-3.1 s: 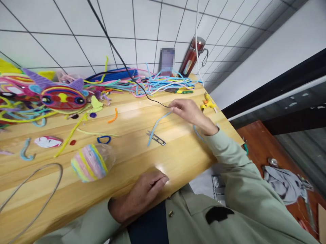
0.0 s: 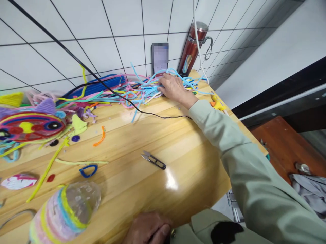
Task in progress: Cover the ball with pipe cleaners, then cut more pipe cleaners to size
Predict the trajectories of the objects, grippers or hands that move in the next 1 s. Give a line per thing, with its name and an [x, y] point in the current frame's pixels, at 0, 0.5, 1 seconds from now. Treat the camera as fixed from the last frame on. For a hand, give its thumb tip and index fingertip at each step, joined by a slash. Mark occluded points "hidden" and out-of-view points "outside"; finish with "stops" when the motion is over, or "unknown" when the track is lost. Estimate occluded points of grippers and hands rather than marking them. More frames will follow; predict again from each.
right hand: [160, 87]/[158, 84] [161, 85]/[161, 78] [175, 99]/[181, 107]

